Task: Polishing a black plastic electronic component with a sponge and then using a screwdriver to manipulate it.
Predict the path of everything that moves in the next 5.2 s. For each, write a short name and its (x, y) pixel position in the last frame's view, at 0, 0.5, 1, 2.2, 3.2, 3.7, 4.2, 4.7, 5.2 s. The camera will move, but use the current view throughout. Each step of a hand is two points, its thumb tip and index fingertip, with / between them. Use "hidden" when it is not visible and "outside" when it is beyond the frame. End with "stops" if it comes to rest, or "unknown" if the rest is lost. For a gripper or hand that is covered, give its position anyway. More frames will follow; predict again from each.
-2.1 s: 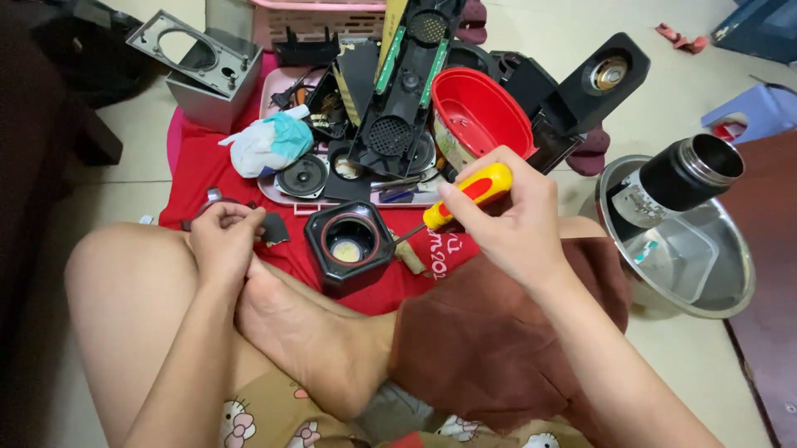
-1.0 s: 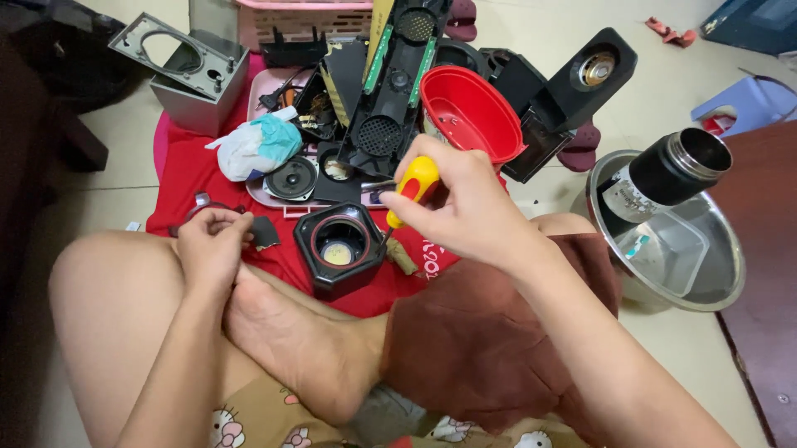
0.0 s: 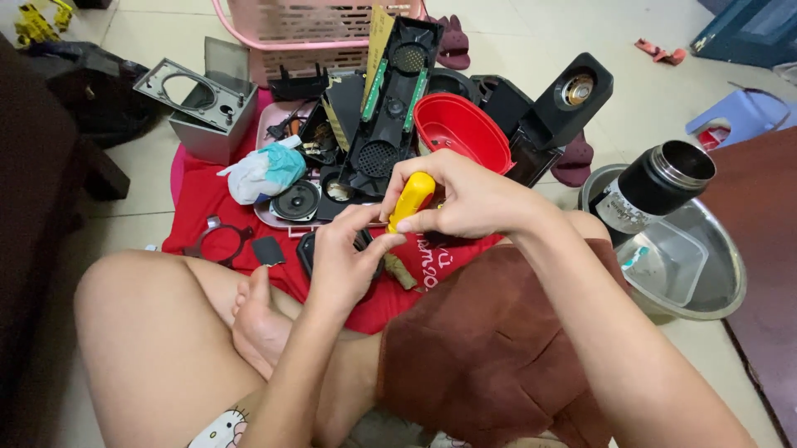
yellow and red screwdriver: (407, 208) (402, 203) (397, 204) (388, 200) (395, 209) (395, 211) (403, 205) (398, 201) (395, 198)
left hand: (404, 235)/(396, 213) (413, 227)/(386, 222) (408, 223)/(402, 201) (393, 226)/(368, 216) (392, 240)/(388, 208) (403, 235)/(388, 210) (401, 233)/(393, 204) (412, 225)/(389, 208) (401, 228)/(383, 210)
right hand: (395, 235)/(389, 216) (378, 215)/(404, 203) (386, 228)/(384, 202) (367, 210)/(421, 205) (390, 229)/(393, 207) (403, 232)/(407, 206) (395, 225)/(398, 209) (396, 217)/(409, 189) (385, 213)/(391, 197)

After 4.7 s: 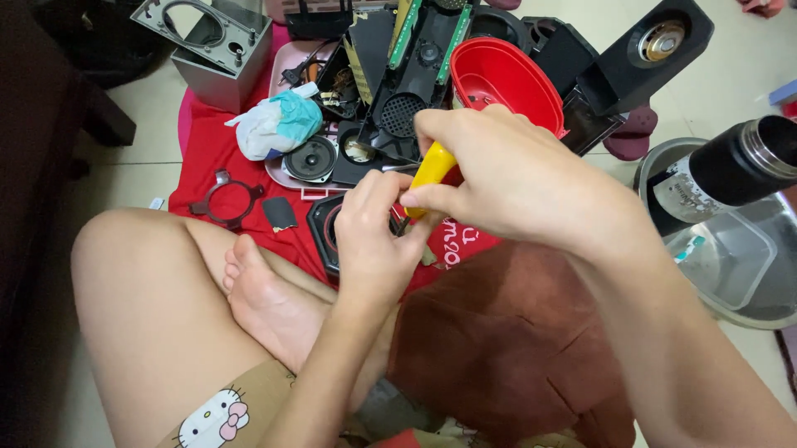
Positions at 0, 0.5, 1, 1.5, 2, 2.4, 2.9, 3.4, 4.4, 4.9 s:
left hand: (441, 211)/(416, 189) (428, 214)/(408, 192) (429, 215)/(415, 184) (434, 214)/(419, 181) (434, 214)/(419, 176) (432, 220)/(421, 184) (430, 215)/(419, 170) (427, 213)/(419, 169) (436, 207)/(421, 180) (428, 224)/(422, 177)
right hand: (423, 202)/(443, 168) (410, 200)/(418, 179) (454, 202)/(425, 188) (433, 202)/(439, 183) (444, 183)/(429, 165) (430, 185)/(426, 156) (449, 186)/(432, 154) (447, 192)/(419, 148) (411, 175)/(429, 136) (416, 188)/(407, 136)

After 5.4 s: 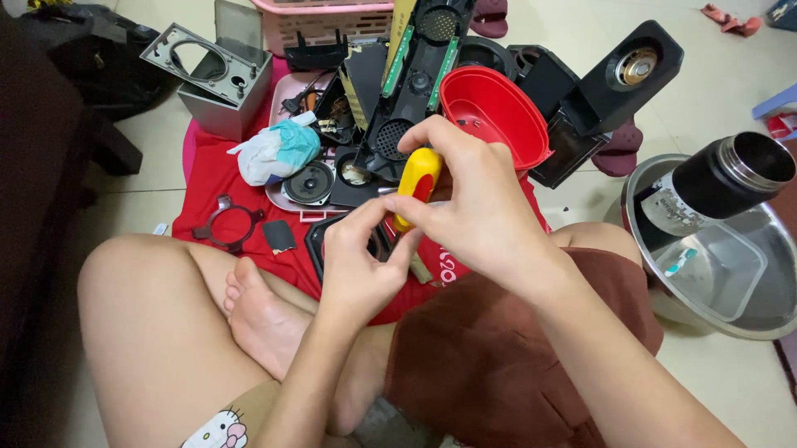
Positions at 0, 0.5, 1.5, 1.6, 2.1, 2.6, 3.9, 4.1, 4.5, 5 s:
yellow and red screwdriver: (413, 192) (412, 193) (411, 190) (412, 183) (428, 181) (462, 178) (404, 195) (403, 193) stops
left hand: (415, 235)/(411, 205) (407, 233)/(403, 199) (362, 279)/(336, 242) (361, 279)/(340, 246) (377, 275)/(365, 256) (380, 275)/(367, 264) (398, 260)/(394, 254) (388, 244)/(395, 246) (395, 244)/(391, 231) (409, 220)/(397, 175)
right hand: (397, 208)/(405, 156) (399, 217)/(400, 166) (378, 222)/(377, 211) (377, 217)/(374, 209) (387, 212)/(381, 207) (432, 195)/(432, 195) (378, 226)/(366, 213) (375, 229)/(372, 212) (384, 166)/(435, 167) (397, 192)/(395, 180)

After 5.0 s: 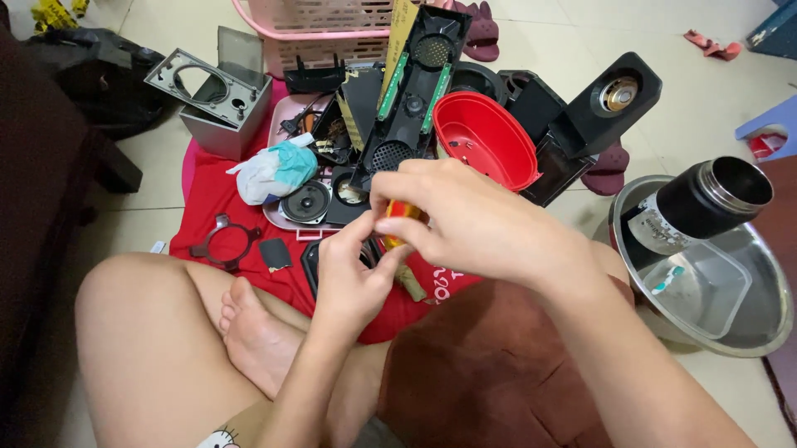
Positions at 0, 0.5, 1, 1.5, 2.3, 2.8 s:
yellow and red screwdriver: (398, 224) (412, 230) (417, 224) (408, 237) stops
left hand: (404, 252)/(392, 208) (411, 255)/(404, 218) (428, 252)/(405, 220) (412, 259)/(402, 234) (413, 266)/(399, 226) (412, 265)/(406, 228)
right hand: (391, 229)/(390, 217) (414, 246)/(413, 220) (388, 212)/(450, 211) (416, 258)/(406, 243) (397, 247)/(402, 232) (431, 255)/(405, 235)

